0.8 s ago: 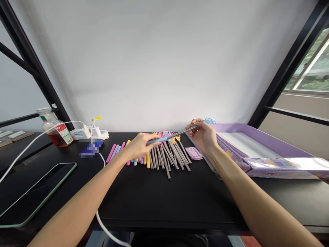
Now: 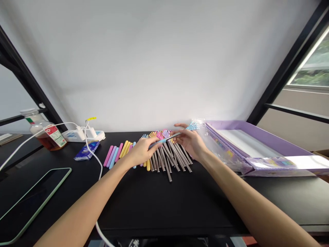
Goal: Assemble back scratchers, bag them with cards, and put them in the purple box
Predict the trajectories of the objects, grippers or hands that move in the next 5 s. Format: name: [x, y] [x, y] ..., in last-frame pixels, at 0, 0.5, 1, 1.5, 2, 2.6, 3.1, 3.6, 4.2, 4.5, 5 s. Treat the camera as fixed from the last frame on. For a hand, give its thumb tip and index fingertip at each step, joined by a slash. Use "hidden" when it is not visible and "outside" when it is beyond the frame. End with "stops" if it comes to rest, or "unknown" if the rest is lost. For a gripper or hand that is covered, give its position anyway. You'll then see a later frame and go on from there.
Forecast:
metal rod with blue claw: [180, 134] [178, 137] [177, 141] [174, 141] [174, 146] [177, 146] [174, 138] [179, 127] [178, 126] [178, 128] [177, 136]
blue handle: [158, 143] [154, 141] [154, 143] [151, 142] [152, 147] [158, 148] hidden hidden hidden [143, 138] [157, 140]
left hand: [163, 143]/[163, 145] [157, 145]/[159, 143] [157, 146]/[160, 146] [158, 145]/[156, 148] [161, 147]/[156, 155] [164, 148]/[161, 151] [165, 145]/[162, 143] [150, 137]/[148, 140] [144, 136]/[143, 139] [152, 137]/[150, 138] [162, 143]/[161, 138]
right hand: [180, 129]/[179, 126] [183, 125]/[188, 139] [185, 129]/[185, 142] [179, 132]/[181, 143] [171, 146]/[171, 150] [172, 147]/[170, 143] [170, 141]/[173, 135] [199, 116]/[203, 120] [209, 114]/[213, 120] [192, 122]/[195, 128] [174, 135]/[177, 140]

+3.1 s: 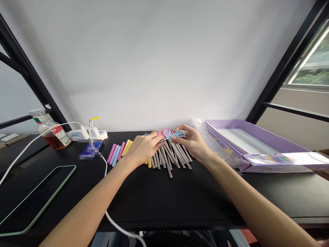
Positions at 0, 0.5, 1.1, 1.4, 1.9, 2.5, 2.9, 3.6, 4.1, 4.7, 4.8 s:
metal rod with blue claw: [174, 135] [179, 125] [178, 125] [177, 127] [176, 134] [185, 124] [187, 122] [174, 126] [187, 126] [187, 126] [180, 132]
blue handle: hidden hidden hidden [144, 137] [157, 138] hidden hidden [99, 140] [104, 136] hidden hidden
left hand: [165, 143]/[162, 141] [151, 135]/[149, 139] [145, 135]/[143, 138] [152, 136]/[151, 137] [162, 140]/[161, 137] [148, 136]/[148, 137] [140, 133]/[141, 135] [156, 131]/[159, 130] [152, 131]/[151, 132] [154, 135]/[149, 134] [164, 138]/[158, 137]
right hand: [170, 138]/[173, 134] [197, 115]/[201, 119] [207, 113]/[211, 118] [190, 120]/[193, 126] [173, 133]/[177, 138] [195, 115]/[191, 121] [203, 113]/[201, 119] [227, 105]/[219, 116] [249, 113]/[244, 116] [206, 116]/[212, 127] [182, 126]/[188, 135]

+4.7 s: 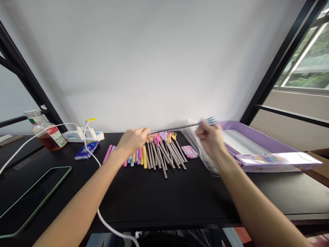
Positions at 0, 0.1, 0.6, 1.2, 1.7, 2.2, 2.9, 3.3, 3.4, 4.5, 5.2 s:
metal rod with blue claw: [182, 127] [175, 133] [181, 125] [179, 128] [186, 125] [184, 125] [166, 124] [170, 129] [171, 132] [169, 145] [172, 134]
blue handle: hidden hidden hidden [133, 135] hidden hidden [153, 136] [156, 142] [157, 143] hidden [155, 143]
clear plastic bag: hidden hidden hidden hidden hidden hidden [202, 146] [199, 143] [199, 143] [193, 141] [192, 131]
left hand: [151, 136]/[145, 135] [160, 139]/[154, 138] [154, 134]/[154, 131] [157, 132]/[157, 135] [130, 130]/[131, 130] [149, 132]/[149, 135] [162, 133]/[160, 139] [166, 139]/[166, 145] [167, 141]/[167, 145] [161, 147]/[161, 148] [163, 143]/[162, 125]
right hand: [200, 118]/[207, 128] [177, 127]/[183, 136] [194, 116]/[199, 126] [182, 122]/[186, 132] [236, 117]/[236, 126] [200, 115]/[203, 125] [190, 128]/[194, 132] [195, 145]/[201, 136] [198, 144]/[200, 134] [186, 127]/[186, 123] [180, 130]/[180, 127]

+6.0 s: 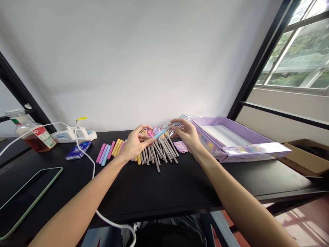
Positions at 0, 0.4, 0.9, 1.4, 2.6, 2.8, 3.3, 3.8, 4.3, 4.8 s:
metal rod with blue claw: [177, 123] [185, 119] [184, 117] [180, 118] [171, 140] [166, 141] [164, 151] [162, 152] stops
blue handle: [160, 134] [163, 130] [162, 132] [162, 135] [169, 165] [167, 174] [172, 182] [172, 182] [173, 184] [174, 187]
clear plastic bag: [185, 123] [187, 121] [185, 117] [177, 122] [171, 159] [168, 166] [173, 179] [174, 180] [174, 182] [174, 185]
small pink card: hidden hidden hidden hidden hidden hidden [180, 145] [180, 143] [172, 137] [159, 133]
left hand: [159, 139]/[153, 131] [155, 135]/[151, 131] [159, 138]/[158, 130] [158, 141]/[157, 132] [170, 162]/[170, 153] [168, 156]/[171, 150] [171, 163]/[170, 158] [159, 140]/[159, 139] [158, 134]/[157, 136] [158, 130]/[158, 135]
right hand: [171, 126]/[171, 123] [178, 122]/[179, 120] [171, 127]/[171, 126] [168, 130]/[167, 129] [169, 132]/[168, 126] [163, 141]/[165, 123] [178, 137]/[176, 134] [178, 145]/[176, 137] [170, 139]/[173, 137] [167, 136]/[160, 133]

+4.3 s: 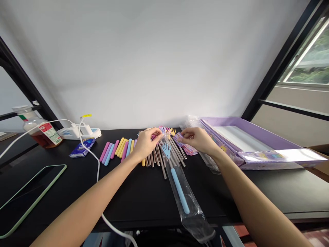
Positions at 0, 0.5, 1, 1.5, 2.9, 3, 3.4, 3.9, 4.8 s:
metal rod with blue claw: [168, 155] [169, 157] [171, 159] [170, 159] [171, 160] [170, 160] [170, 160] [172, 157] [186, 125]
blue handle: [180, 191] [181, 194] [183, 199] [183, 200] [183, 201] [183, 201] [183, 201] [186, 196] [206, 149]
clear plastic bag: [181, 189] [181, 192] [183, 196] [184, 196] [184, 197] [183, 197] [183, 197] [186, 193] [200, 141]
small pink card: [179, 138] [166, 134] [166, 135] [166, 136] [166, 140] [166, 140] [166, 140] [165, 134] [173, 106]
left hand: [164, 135]/[163, 136] [164, 130]/[164, 135] [166, 129]/[169, 133] [165, 129]/[171, 132] [166, 131]/[168, 133] [168, 138]/[167, 133] [166, 138]/[163, 133] [169, 136]/[162, 127] [177, 112]/[169, 103]
right hand: [177, 140]/[180, 138] [174, 136]/[166, 134] [178, 133]/[171, 132] [176, 134]/[168, 133] [178, 131]/[177, 130] [175, 133]/[175, 133] [168, 148]/[174, 151] [168, 146]/[173, 141] [192, 137]/[190, 134]

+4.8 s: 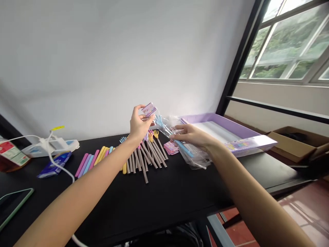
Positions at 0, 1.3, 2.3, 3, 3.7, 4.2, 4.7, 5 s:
metal rod with purple claw: hidden hidden [149, 148] [142, 144] [136, 144] [136, 144] [144, 134] [158, 123]
purple handle: hidden hidden hidden [115, 160] [115, 160] [116, 151] [118, 137] [128, 145]
left hand: [154, 115]/[146, 107] [171, 134]/[174, 132] [136, 146]/[138, 147] [120, 141]/[121, 145] [118, 159]/[119, 153] [121, 158]/[121, 149] [125, 141]/[124, 131] [133, 149]/[141, 132]
right hand: [169, 138]/[168, 135] [180, 113]/[180, 114] [153, 150]/[156, 147] [139, 145]/[145, 138] [133, 148]/[136, 145] [132, 148]/[135, 145] [140, 134]/[142, 133] [158, 121]/[160, 118]

